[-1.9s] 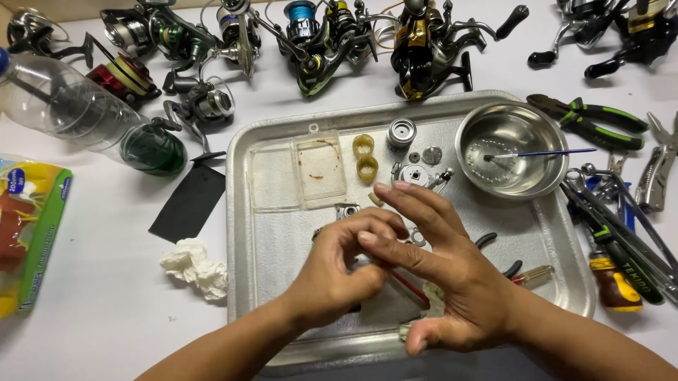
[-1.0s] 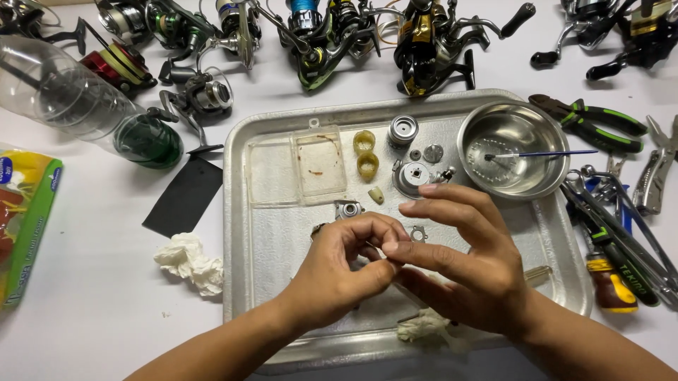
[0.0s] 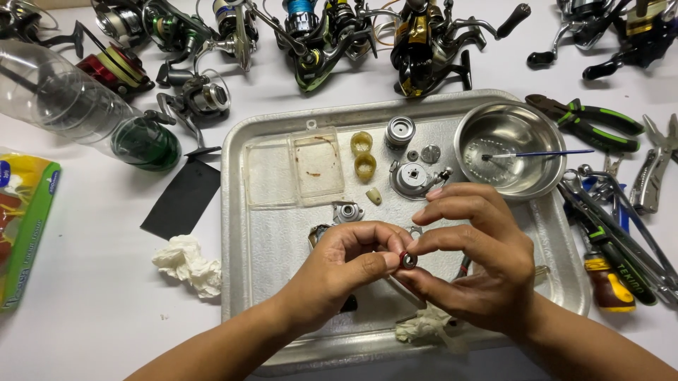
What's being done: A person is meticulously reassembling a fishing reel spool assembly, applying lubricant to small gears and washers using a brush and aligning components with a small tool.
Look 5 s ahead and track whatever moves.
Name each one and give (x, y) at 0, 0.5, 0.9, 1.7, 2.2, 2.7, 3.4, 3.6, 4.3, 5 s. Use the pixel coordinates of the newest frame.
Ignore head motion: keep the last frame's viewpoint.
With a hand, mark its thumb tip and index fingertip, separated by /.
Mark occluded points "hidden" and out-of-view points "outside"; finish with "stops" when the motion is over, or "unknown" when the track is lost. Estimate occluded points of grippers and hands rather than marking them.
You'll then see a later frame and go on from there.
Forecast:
small red cylindrical bearing: (409, 259) (406, 255) (410, 256) (443, 223) (442, 222) (445, 224) (456, 247) (431, 254) (410, 260) (398, 266)
silver fishing reel body with shaft and crank handle: (320, 233) (320, 233) (320, 233) (320, 233) (330, 241) (337, 240) (366, 245) (366, 246) (367, 251) (366, 262)
left hand: (397, 257)/(399, 263) (401, 259)/(397, 244) (399, 256)/(399, 237) (316, 204)/(345, 210) (340, 270)/(351, 220) (334, 247)/(338, 233) (379, 266)/(383, 235) (381, 269)/(384, 239) (384, 272)/(385, 244) (385, 284)/(390, 256)
right hand: (401, 268)/(416, 249) (400, 259)/(413, 248) (402, 263)/(407, 244) (425, 228)/(433, 215) (425, 232)/(437, 211) (426, 232)/(436, 213) (444, 264)/(446, 232) (418, 269)/(426, 243) (407, 270)/(409, 252) (397, 280)/(397, 260)

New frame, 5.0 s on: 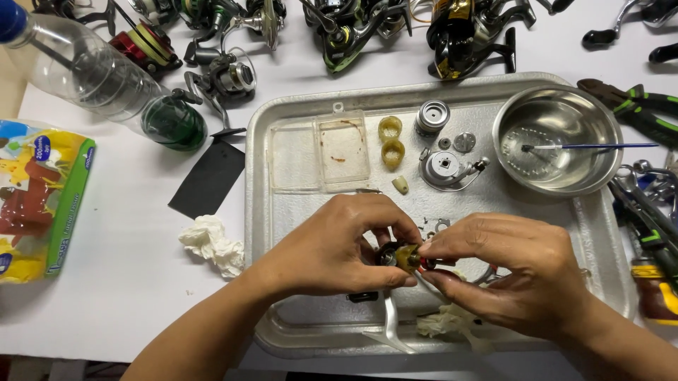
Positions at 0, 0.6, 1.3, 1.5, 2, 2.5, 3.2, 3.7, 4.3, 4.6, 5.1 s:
small red cylindrical bearing: (426, 261) (421, 267) (424, 271) (428, 270) (431, 265) (427, 269) (421, 261) (420, 260) (422, 267) (423, 256) (426, 239)
silver fishing reel body with shaft and crank handle: (394, 256) (395, 262) (396, 264) (395, 264) (397, 262) (398, 264) (398, 258) (398, 257) (400, 264) (406, 255) (410, 238)
left hand: (411, 279)/(417, 250) (416, 290)/(421, 257) (416, 293)/(420, 259) (416, 293)/(419, 259) (416, 291)/(421, 257) (416, 295)/(422, 257) (419, 282)/(420, 251) (418, 282)/(419, 251) (419, 292)/(426, 259) (425, 284)/(426, 246) (429, 264)/(433, 231)
right hand: (424, 275)/(425, 255) (421, 281)/(417, 257) (424, 275)/(419, 261) (425, 275)/(424, 262) (423, 278)/(435, 258) (423, 281)/(433, 265) (422, 278)/(426, 253) (429, 269)/(427, 253) (433, 275)/(429, 262) (434, 264)/(429, 247) (439, 253)/(435, 218)

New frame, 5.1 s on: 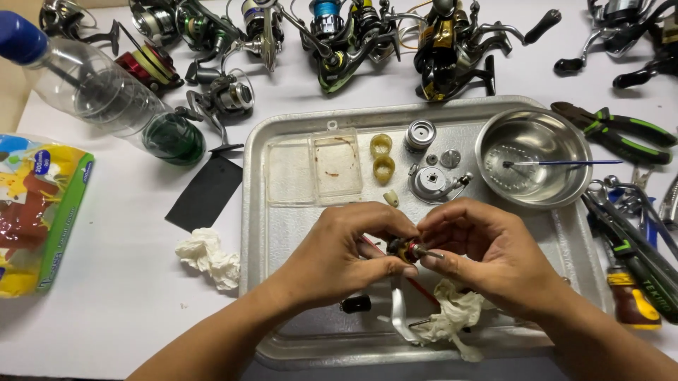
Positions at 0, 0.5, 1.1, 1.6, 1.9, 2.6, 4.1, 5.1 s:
silver fishing reel body with shaft and crank handle: (399, 249) (408, 241) (411, 242) (405, 246) (404, 245) (406, 247) (410, 250) (415, 237)
left hand: (417, 272)/(420, 242) (415, 253)/(421, 234) (417, 254)/(419, 238) (408, 244)/(407, 241) (410, 248)/(412, 235) (414, 257)/(410, 245) (413, 270)/(411, 249) (414, 251)/(409, 240)
right hand: (426, 263)/(422, 230) (424, 246)/(412, 222) (429, 251)/(424, 240) (427, 248)/(415, 226) (428, 250)/(414, 228) (426, 258)/(420, 232) (426, 262)/(424, 242) (435, 247)/(429, 224)

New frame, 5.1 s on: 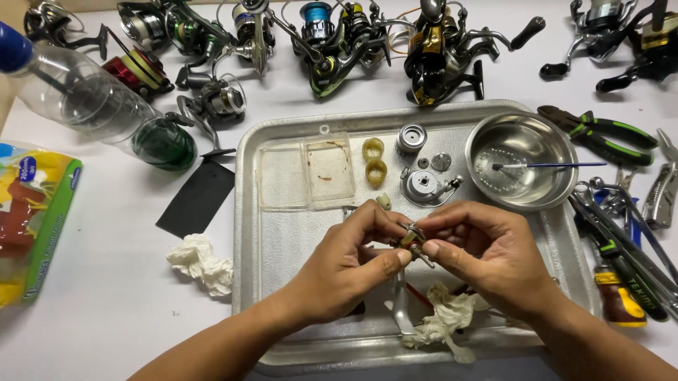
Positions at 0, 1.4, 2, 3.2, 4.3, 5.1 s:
small red cylindrical bearing: (414, 247) (406, 237) (392, 220) (399, 234) (396, 235) (397, 242)
silver fishing reel body with shaft and crank handle: (407, 240) (403, 255) (389, 244) (403, 244) stops
left hand: (406, 254)/(400, 243) (403, 253)/(398, 230) (384, 219)/(403, 216) (392, 240)/(387, 228) (387, 241)/(379, 231) (391, 247)/(379, 236)
right hand: (426, 249)/(421, 227) (456, 217)/(421, 234) (436, 224)/(430, 211) (405, 250)/(413, 237) (409, 253)/(417, 235) (406, 259)/(427, 251)

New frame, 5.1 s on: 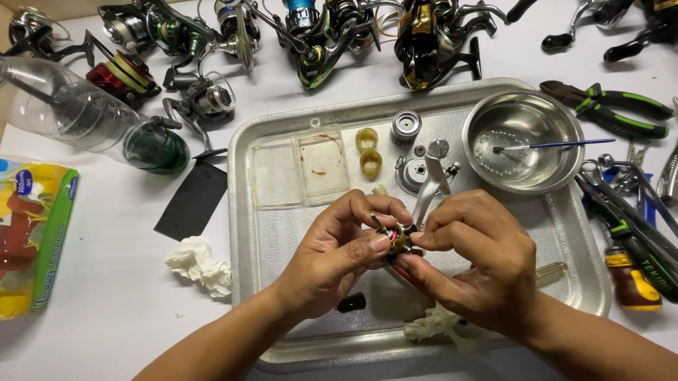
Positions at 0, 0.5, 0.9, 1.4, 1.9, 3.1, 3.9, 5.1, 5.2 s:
small red cylindrical bearing: (390, 237) (391, 237) (402, 242) (405, 250) (392, 278) (399, 273) (401, 271) (384, 235) (384, 234)
silver fishing reel body with shaft and crank handle: (398, 243) (399, 242) (394, 234) (389, 242) (385, 262) (392, 257) (393, 253) (386, 246) (385, 245)
left hand: (383, 242)/(371, 231) (385, 242)/(369, 232) (402, 255)/(388, 224) (409, 268)/(400, 229) (390, 292)/(390, 244) (394, 287)/(410, 222) (394, 280)/(405, 225) (378, 230)/(403, 239) (377, 230)/(407, 233)
right hand: (399, 254)/(422, 244) (397, 257)/(413, 235) (414, 249)/(403, 224) (421, 250)/(409, 239) (408, 286)/(402, 267) (411, 280)/(410, 264) (412, 272)/(410, 262) (401, 247)/(403, 240) (401, 246)/(405, 240)

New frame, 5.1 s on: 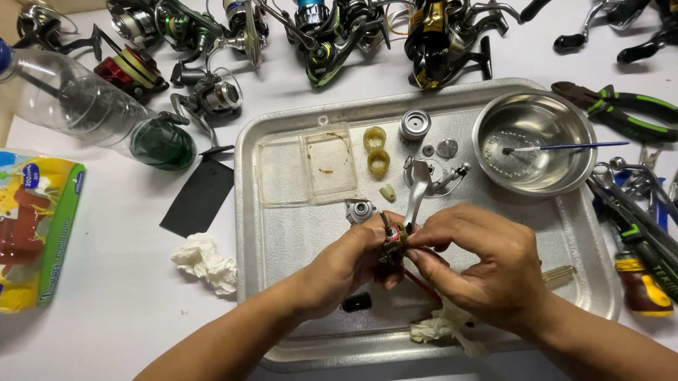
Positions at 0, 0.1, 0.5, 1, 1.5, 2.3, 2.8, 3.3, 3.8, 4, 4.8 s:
small red cylindrical bearing: (392, 236) (392, 235) (394, 233) (397, 233) (397, 232) (385, 223) (405, 239) (402, 236) (375, 223) (357, 193) (338, 193)
silver fishing reel body with shaft and crank handle: (394, 248) (393, 246) (395, 243) (397, 243) (397, 243) (389, 229) (398, 231) (397, 229) (374, 221) (355, 197) (333, 195)
left hand: (387, 231)/(411, 240) (385, 231)/(415, 234) (391, 232)/(413, 231) (393, 231)/(418, 230) (391, 227)/(416, 238) (375, 217)/(412, 213) (398, 249)/(410, 208) (395, 244)/(407, 209) (371, 211)/(382, 194) (346, 187)/(354, 169) (327, 184)/(325, 168)
right hand: (410, 248)/(413, 242) (410, 247)/(415, 242) (412, 242)/(415, 238) (412, 243)/(418, 241) (414, 247)/(419, 241) (447, 233)/(455, 218) (420, 256)/(431, 229) (421, 249)/(429, 226) (525, 200)/(506, 226) (554, 179)/(546, 203) (470, 204)/(474, 195)

